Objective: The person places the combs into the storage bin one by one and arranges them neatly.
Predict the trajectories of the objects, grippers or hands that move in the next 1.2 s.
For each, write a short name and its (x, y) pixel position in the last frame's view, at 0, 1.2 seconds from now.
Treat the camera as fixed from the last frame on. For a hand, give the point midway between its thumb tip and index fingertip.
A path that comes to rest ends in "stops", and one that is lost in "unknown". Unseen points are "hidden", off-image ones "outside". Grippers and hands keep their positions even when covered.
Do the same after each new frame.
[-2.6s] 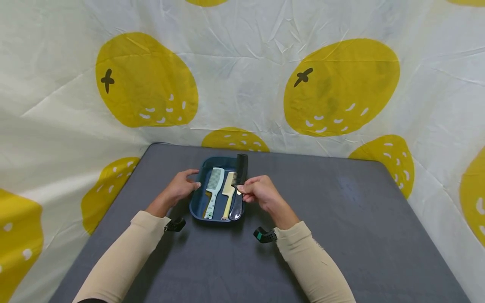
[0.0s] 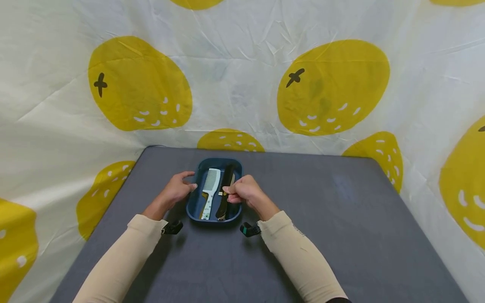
right hand: (229, 193) (238, 186)

